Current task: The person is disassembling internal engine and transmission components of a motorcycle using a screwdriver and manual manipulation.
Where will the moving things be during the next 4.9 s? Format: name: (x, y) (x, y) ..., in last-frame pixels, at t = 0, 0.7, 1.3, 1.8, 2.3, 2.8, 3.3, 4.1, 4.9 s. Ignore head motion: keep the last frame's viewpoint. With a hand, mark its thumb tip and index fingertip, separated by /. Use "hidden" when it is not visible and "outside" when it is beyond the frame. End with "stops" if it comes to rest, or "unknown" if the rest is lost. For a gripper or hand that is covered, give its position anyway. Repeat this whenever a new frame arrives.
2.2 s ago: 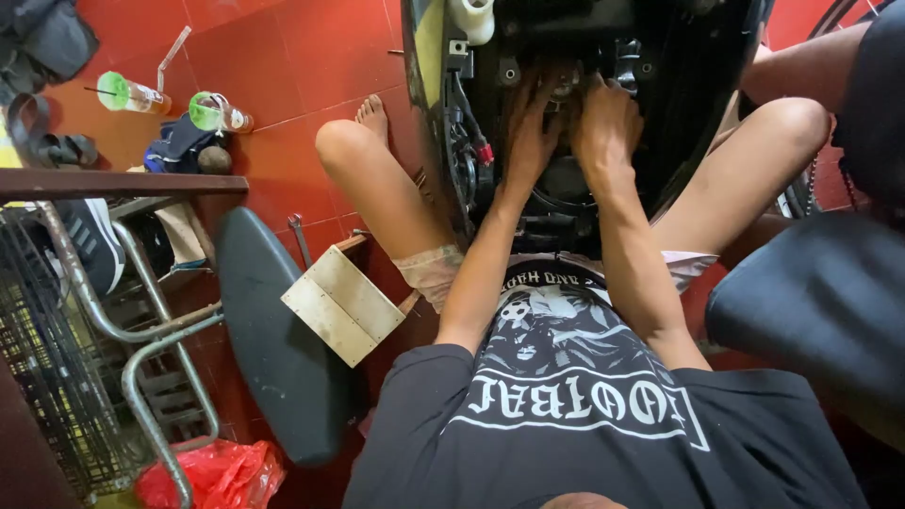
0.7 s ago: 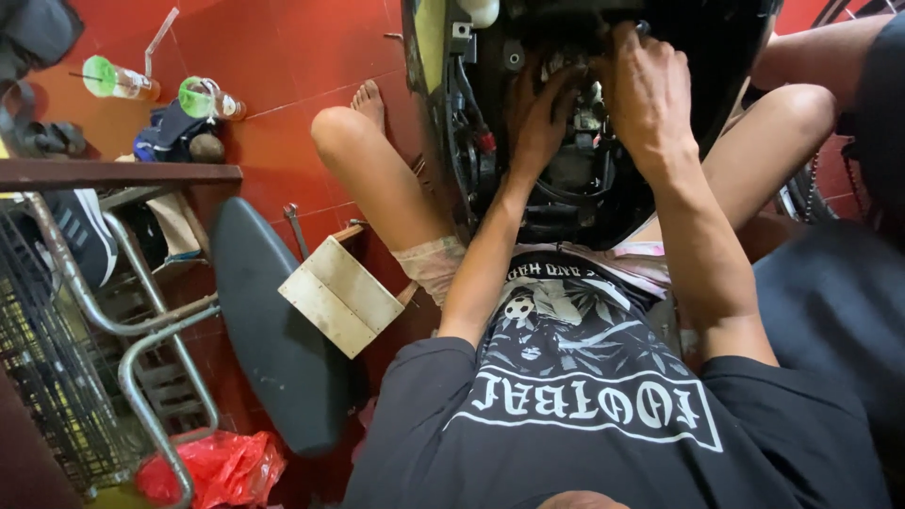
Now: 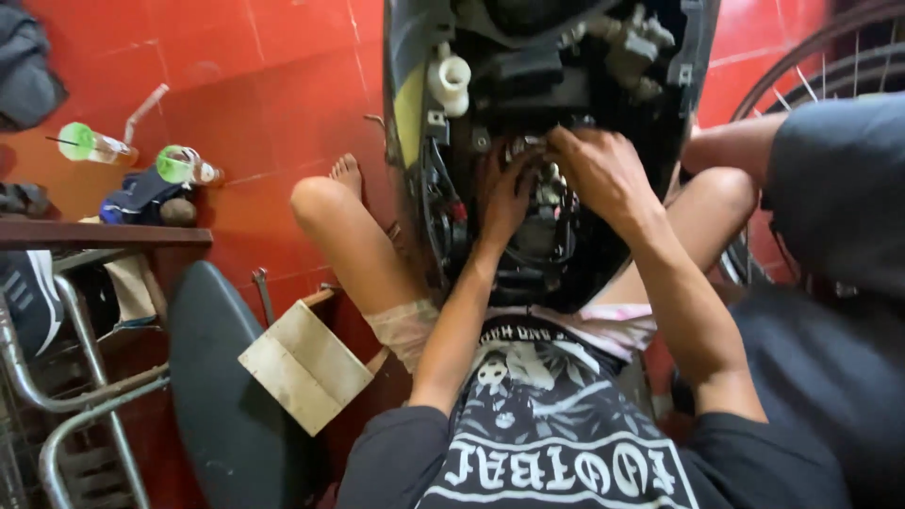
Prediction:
small metal screwdriver: hidden hidden (551, 159) (565, 157) (567, 160) (569, 163) hidden hidden hidden
left hand: (531, 167)/(536, 147) (527, 167)/(528, 151) (534, 170)/(542, 154) (535, 171)/(539, 150) (532, 173)/(534, 156) (535, 173)/(541, 154) (537, 172)/(538, 147) (539, 183)/(540, 153) (525, 185)/(546, 153)
right hand: (556, 157)/(557, 146) (543, 164)/(537, 161) (544, 184)/(548, 190) (560, 181)/(539, 161) (551, 175)/(540, 165) (543, 176)/(590, 151) (551, 179)/(542, 179) (553, 184)/(545, 183) (564, 173)/(561, 165)

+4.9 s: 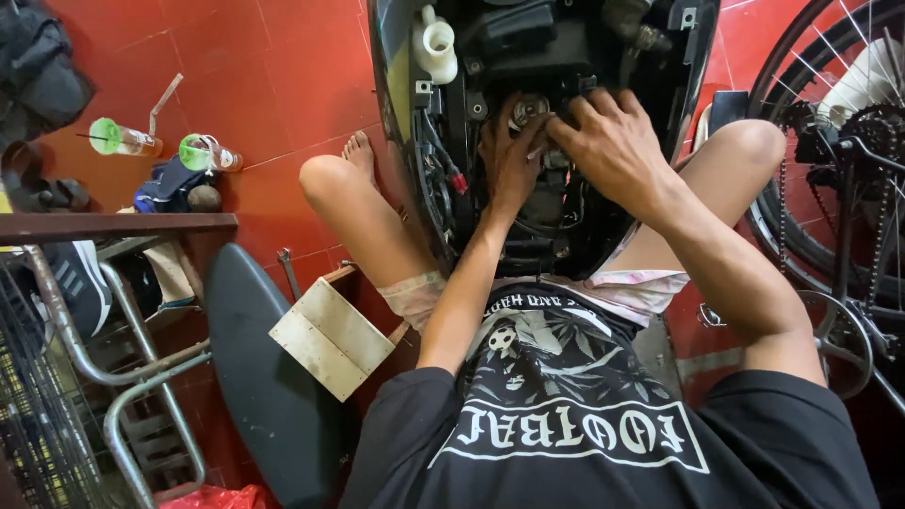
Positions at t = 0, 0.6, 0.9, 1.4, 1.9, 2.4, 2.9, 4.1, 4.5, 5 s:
small metal screwdriver: hidden (581, 152) (599, 163) (554, 152) hidden hidden hidden hidden hidden hidden
left hand: (531, 149)/(551, 115) (537, 141)/(547, 120) (537, 136)/(547, 114) (527, 140)/(530, 107) (533, 135)/(521, 99) stops
right hand: (566, 134)/(563, 126) (600, 154)/(580, 140) (597, 168)/(592, 149) (555, 164)/(538, 140) (549, 152)/(552, 119) (551, 137)/(548, 127) (550, 135)/(549, 123) (549, 136)/(551, 127) (547, 139)/(552, 123) (550, 134)/(540, 139)

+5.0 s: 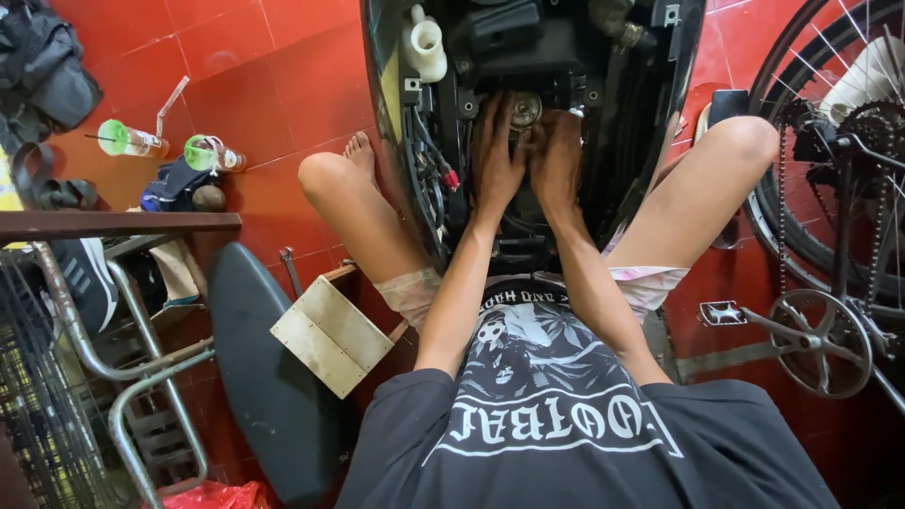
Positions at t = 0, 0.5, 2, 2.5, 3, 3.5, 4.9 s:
small metal screwdriver: hidden hidden hidden (531, 191) (526, 228) (529, 224) hidden
left hand: (524, 131)/(512, 95) (524, 130)/(511, 94) (509, 119)/(505, 93) (502, 145)/(500, 112) (480, 164)/(518, 137) (486, 153)/(528, 135) (513, 127)/(499, 97)
right hand: (540, 128)/(530, 133) (543, 131)/(544, 117) (541, 110)/(541, 100) (533, 160)/(523, 149) (510, 191)/(507, 183) (523, 190)/(513, 182) (524, 98)/(517, 90)

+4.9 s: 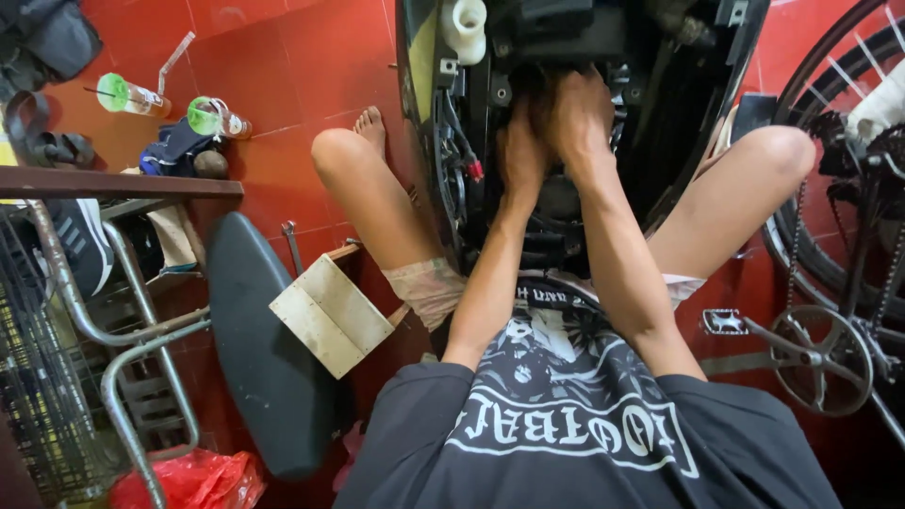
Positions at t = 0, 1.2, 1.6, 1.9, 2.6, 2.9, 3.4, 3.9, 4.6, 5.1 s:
left hand: (543, 119)/(531, 86) (561, 122)/(526, 102) (558, 121)/(535, 98) (563, 125)/(532, 103) (565, 126)/(531, 104) (564, 127)/(536, 102) (563, 129)/(535, 103) (560, 126)/(530, 106) (561, 128)/(533, 105) (535, 137)/(533, 130)
right hand: (559, 89)/(552, 80) (537, 89)/(552, 87) (537, 86)/(553, 83) (544, 92)/(552, 82) (536, 91)/(558, 90) (560, 87)/(559, 90) (568, 85)/(561, 92) (538, 79)/(555, 79) (565, 83)/(565, 94) (538, 90)/(551, 88)

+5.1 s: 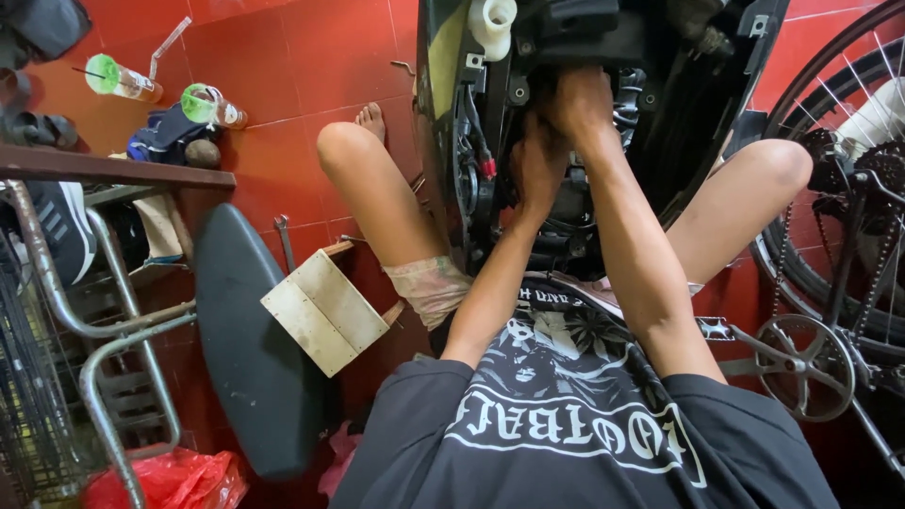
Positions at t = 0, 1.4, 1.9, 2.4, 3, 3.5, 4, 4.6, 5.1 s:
round metal carburetor cap: hidden (557, 105) (554, 118) (556, 119) (554, 129) (556, 134) (561, 175) (548, 166) (547, 162)
left hand: (540, 140)/(539, 133) (571, 123)/(539, 100) (566, 125)/(539, 100) (558, 131)/(543, 118) (559, 138)/(544, 123) (533, 146)/(532, 129) (520, 157)/(556, 145) (519, 155)/(572, 138) (518, 146)/(551, 128)
right hand: (546, 94)/(558, 92) (586, 93)/(590, 99) (583, 100)/(589, 104) (585, 102)/(591, 107) (586, 109)/(593, 110) (586, 123)/(581, 117) (585, 170)/(587, 165) (553, 202)/(554, 195) (570, 167)/(573, 160)

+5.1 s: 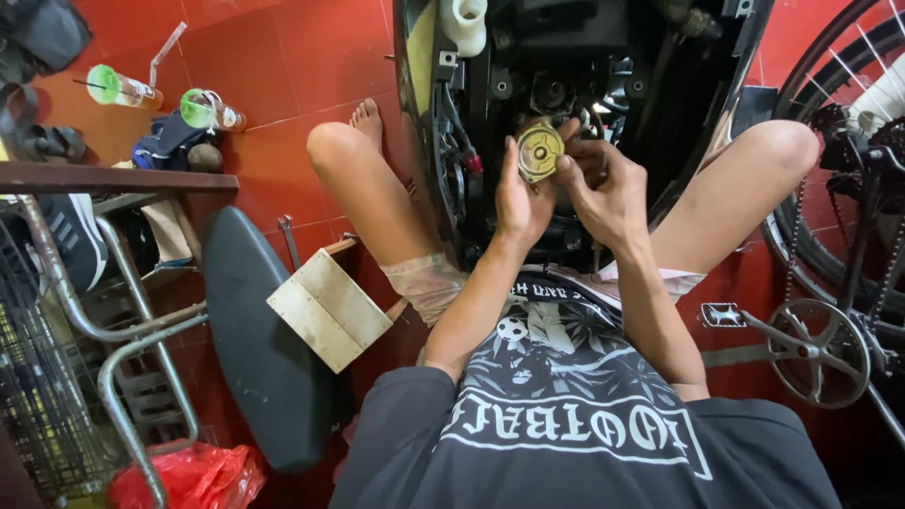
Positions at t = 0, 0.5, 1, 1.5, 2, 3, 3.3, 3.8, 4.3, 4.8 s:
small metal screwdriver: hidden (611, 241) (607, 242) (608, 239) (604, 228) hidden hidden (591, 218) (583, 225) hidden
round metal carburetor cap: (539, 151) (553, 158) (543, 161) (526, 171) (528, 173) (522, 159) (520, 155) (523, 158) (514, 173) (516, 195)
metal coil spring: hidden hidden hidden hidden hidden hidden hidden (560, 121) (547, 155) hidden
left hand: (508, 136)/(542, 116) (498, 142)/(564, 116) (511, 146)/(558, 125) (507, 152)/(533, 136) (509, 152)/(544, 149) (511, 138)/(532, 132) (523, 135)/(538, 126) (533, 135)/(539, 114) (519, 153)/(526, 156) (512, 175)/(512, 190)
right hand: (560, 157)/(565, 149) (576, 156)/(570, 149) (569, 158)/(563, 150) (601, 151)/(582, 165) (592, 117)/(570, 119) (576, 91)/(579, 74) (583, 99)/(581, 88) (585, 122)/(572, 113) (585, 128)/(569, 121) (520, 125)/(522, 119)

